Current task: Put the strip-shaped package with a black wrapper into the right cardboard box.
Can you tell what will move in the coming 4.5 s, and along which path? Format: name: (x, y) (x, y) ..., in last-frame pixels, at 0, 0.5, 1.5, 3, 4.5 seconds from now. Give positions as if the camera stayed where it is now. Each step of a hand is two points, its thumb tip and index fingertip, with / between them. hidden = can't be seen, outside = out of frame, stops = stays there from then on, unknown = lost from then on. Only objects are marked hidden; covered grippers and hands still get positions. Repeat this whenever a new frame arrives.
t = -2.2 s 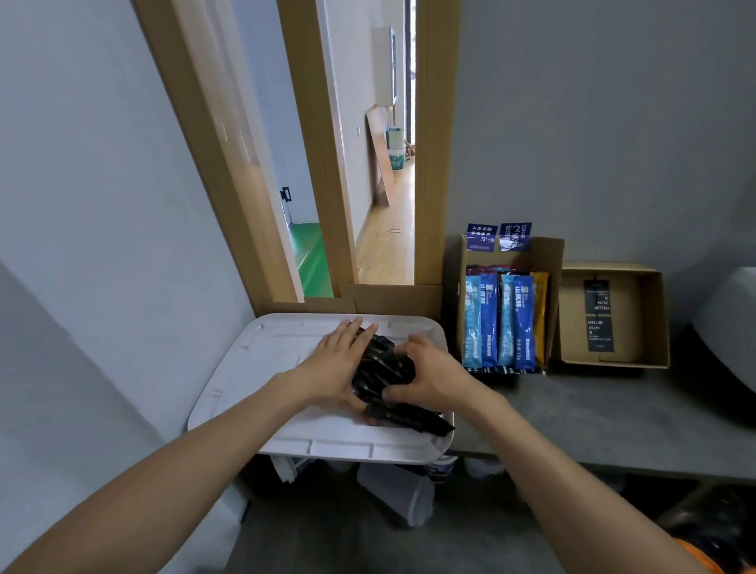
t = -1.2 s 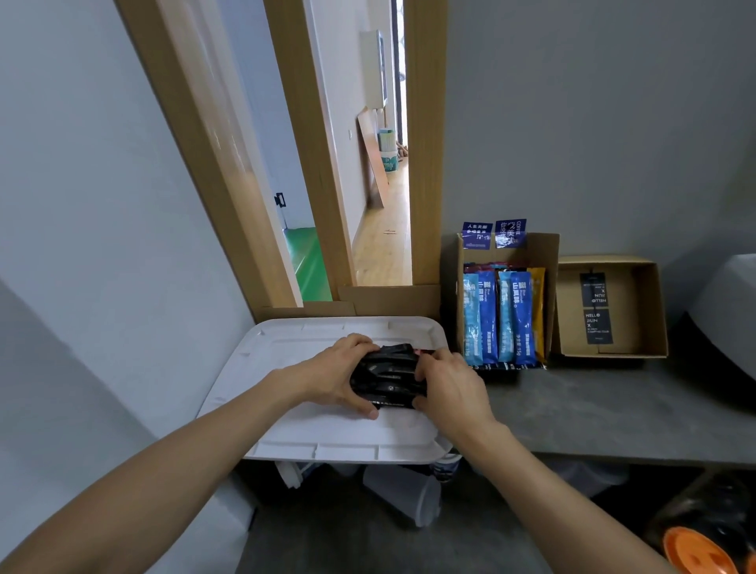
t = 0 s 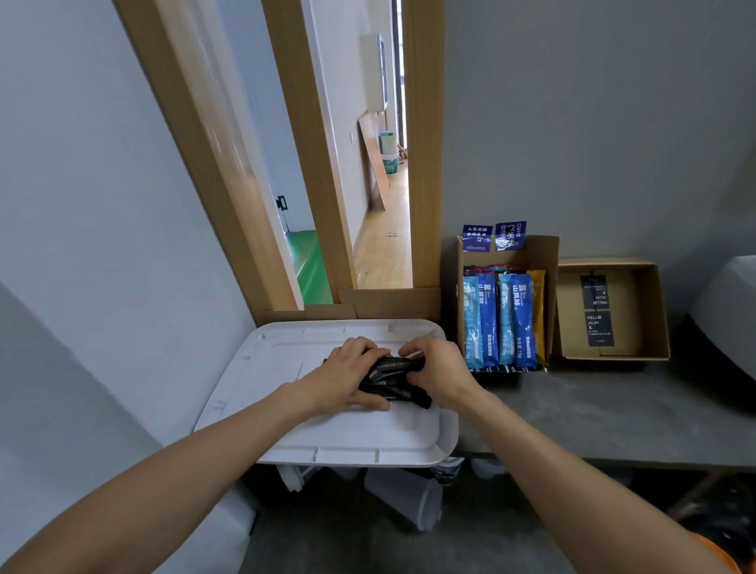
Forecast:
bunch of black stick packets: (391, 378) (393, 366) (366, 338) (358, 328) (588, 263)
black stick packet: hidden hidden hidden (397, 350) (637, 315)
black stick packet: hidden hidden hidden (419, 339) (693, 333)
left hand: (390, 402)/(388, 350) (396, 386)/(383, 368) (367, 357)/(362, 351) (390, 331)/(377, 329) (633, 276)/(610, 265)
right hand: (414, 373)/(402, 355) (414, 365)/(399, 352) (391, 343)/(401, 299) (396, 353)/(407, 341) (651, 354)/(655, 346)

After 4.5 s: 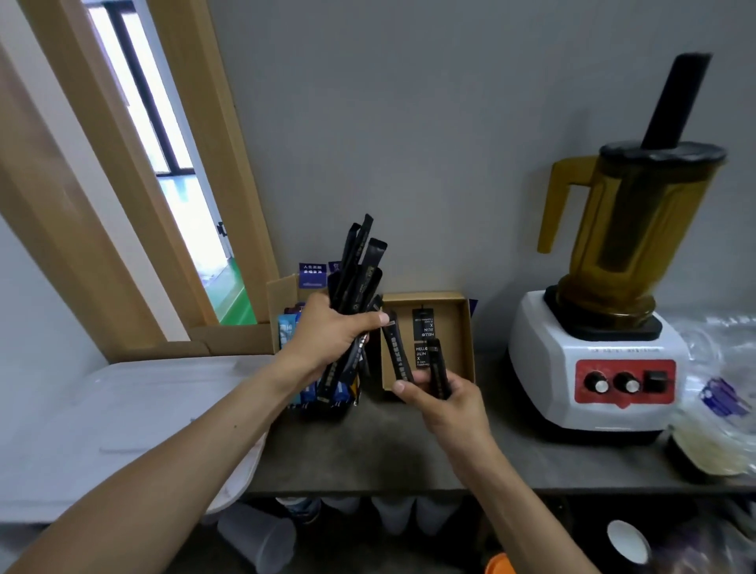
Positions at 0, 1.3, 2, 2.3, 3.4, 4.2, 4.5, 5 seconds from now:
bunch of black stick packets: (351, 305) (360, 289) (380, 283) (388, 294) (369, 281) (377, 279) (370, 279) (386, 284)
black stick packet: (437, 368) (427, 329) (421, 326) (421, 320) (404, 347) (406, 336) stops
black stick packet with red logo: hidden hidden hidden hidden hidden (397, 327) (419, 314) (414, 326)
left hand: (388, 316)/(372, 306) (391, 292)/(379, 281) (413, 289)/(400, 275) (428, 301)/(408, 295) (396, 283)/(379, 289) (405, 276)/(399, 286) (397, 279)/(389, 283) (410, 289)/(400, 278)
right hand: (399, 389)/(409, 380) (414, 317)/(412, 337) (423, 341)/(423, 335) (415, 348)/(428, 353) (407, 355)/(412, 350) (401, 343)/(405, 339) (423, 342)/(433, 340) (419, 344)/(425, 332)

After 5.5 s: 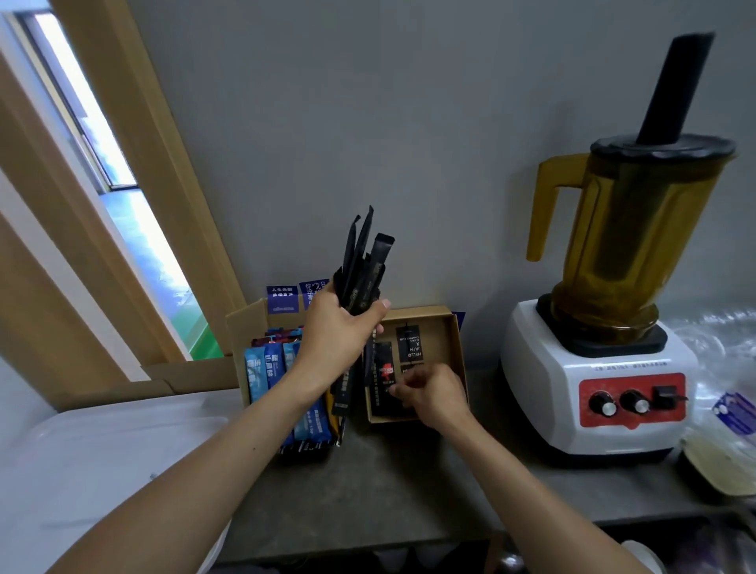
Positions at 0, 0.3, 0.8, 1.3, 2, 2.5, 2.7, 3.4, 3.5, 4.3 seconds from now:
bunch of black stick packets: (357, 301) (354, 307) (369, 311) (370, 305) (371, 311) (368, 313) (365, 309) (388, 318) (388, 323) (383, 308)
black stick packet: hidden hidden (382, 364) (412, 355) (406, 369) stops
black stick packet: hidden hidden hidden hidden hidden hidden hidden (443, 322) (447, 313) (420, 360)
left hand: (384, 298)/(374, 298) (382, 306)/(373, 321) (405, 310)/(384, 301) (410, 307)/(390, 306) (402, 310)/(381, 312) (400, 303)/(380, 318) (400, 295)/(383, 310) (425, 323)/(406, 323) (424, 331)/(406, 329) (415, 318)/(402, 310)
right hand: (391, 385)/(395, 386) (378, 389)/(386, 394) (385, 379)/(380, 377) (411, 390)/(408, 387) (412, 369)/(411, 360) (412, 375)/(407, 368) (406, 362)/(407, 366) (449, 353)/(453, 346) (450, 343)/(457, 337) (422, 357)/(419, 348)

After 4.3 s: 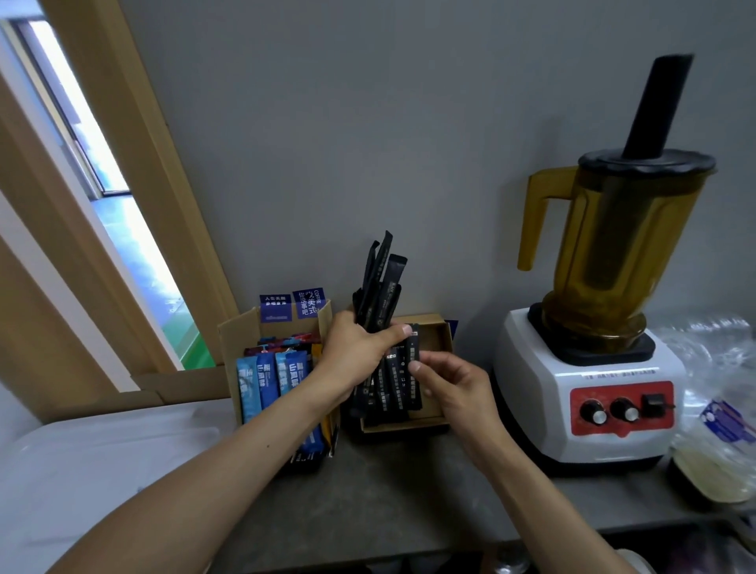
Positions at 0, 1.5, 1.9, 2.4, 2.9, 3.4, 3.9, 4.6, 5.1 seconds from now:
bunch of black stick packets: (376, 317) (365, 328) (371, 325) (369, 329) (384, 344) (377, 317) (377, 318) (363, 320) (362, 303)
black stick packet: hidden hidden (394, 362) (419, 357) (443, 345) (424, 370) (430, 375) (419, 374) (427, 379)
left hand: (408, 327)/(395, 320) (395, 318)/(380, 331) (404, 318)/(388, 320) (399, 319)/(401, 342) (422, 365)/(415, 357) (413, 326)/(391, 316) (413, 316)/(395, 315) (395, 320)/(389, 323) (395, 306)/(389, 318)
right hand: (415, 366)/(412, 357) (404, 360)/(405, 359) (402, 367)/(405, 361) (443, 375)/(440, 364) (432, 353)/(426, 361) (426, 372)/(418, 359) (436, 374)/(438, 364) (433, 375)/(428, 380) (413, 389)/(412, 384)

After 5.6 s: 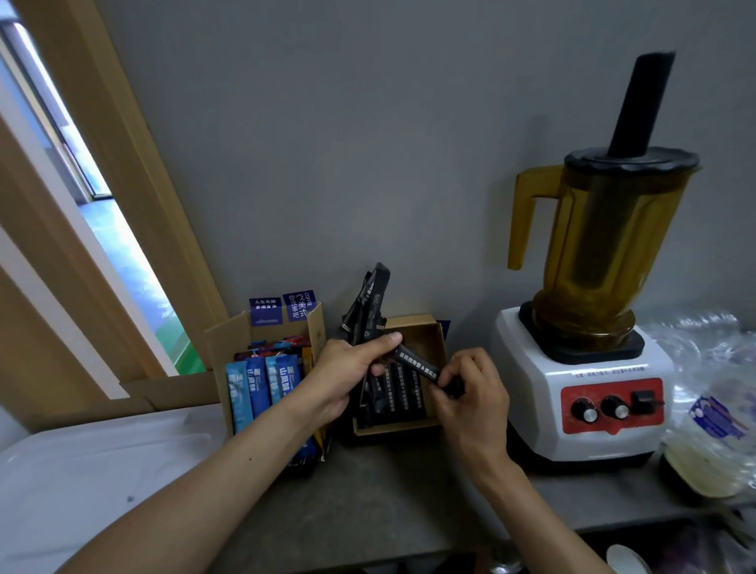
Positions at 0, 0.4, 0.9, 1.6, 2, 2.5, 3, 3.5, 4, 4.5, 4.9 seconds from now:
bunch of black stick packets: (365, 329) (359, 317) (382, 323) (417, 332) (417, 329) (372, 330) (378, 352) (362, 312) (409, 331) stops
black stick packet: hidden hidden hidden hidden hidden hidden (387, 384) (405, 349) (427, 371) (429, 367) (431, 367)
left hand: (396, 335)/(395, 351) (388, 324)/(386, 324) (411, 339)/(406, 325) (429, 358)/(420, 354) (428, 350)/(419, 347) (392, 321)/(397, 344) (404, 345)/(412, 358) (390, 312)/(388, 331) (416, 345)/(417, 353) (418, 346)/(412, 345) (416, 346)/(411, 342)
right hand: (436, 386)/(446, 383) (429, 376)/(444, 358) (417, 369)/(433, 360) (422, 409)/(419, 401) (418, 405)/(418, 398) (413, 360)/(408, 365) (419, 341)/(420, 331) (424, 369)/(426, 363) (412, 412)/(405, 398) (411, 405)/(411, 389) (411, 408)/(410, 394)

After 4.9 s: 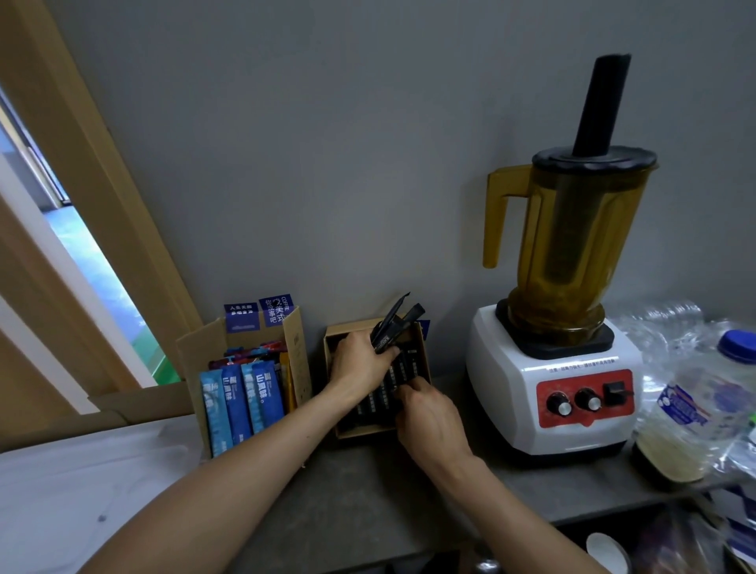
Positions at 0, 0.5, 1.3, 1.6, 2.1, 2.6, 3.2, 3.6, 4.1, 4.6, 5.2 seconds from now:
bunch of black stick packets: (387, 330) (373, 333) (334, 336) (336, 319) (374, 320) (407, 331) (353, 327) (334, 320) (337, 317) (326, 315) (328, 334)
black stick packet: (411, 367) (412, 368) (414, 383) (414, 383) hidden hidden hidden hidden hidden hidden hidden
black stick packet: hidden hidden (391, 330) (394, 342) (403, 369) (411, 374) hidden hidden hidden hidden hidden
black stick packet: hidden hidden hidden hidden hidden hidden (368, 371) (375, 361) (363, 368) (360, 387) hidden
left hand: (396, 347)/(391, 343) (383, 352)/(381, 349) (360, 309)/(376, 338) (367, 308)/(364, 327) (386, 332)/(383, 337) (409, 346)/(404, 347) (377, 313)/(387, 327) (370, 318)/(366, 337) (370, 318)/(365, 337) (354, 298)/(349, 322) (333, 314)/(352, 315)
right hand: (392, 409)/(391, 395) (394, 401)/(393, 389) (428, 349)/(422, 343) (417, 370)/(426, 355) (405, 389)/(414, 375) (394, 401)/(398, 395) (380, 373)/(375, 384) (380, 390)/(385, 383) (375, 379)/(375, 375) (369, 390)/(370, 390) (368, 375)/(368, 382)

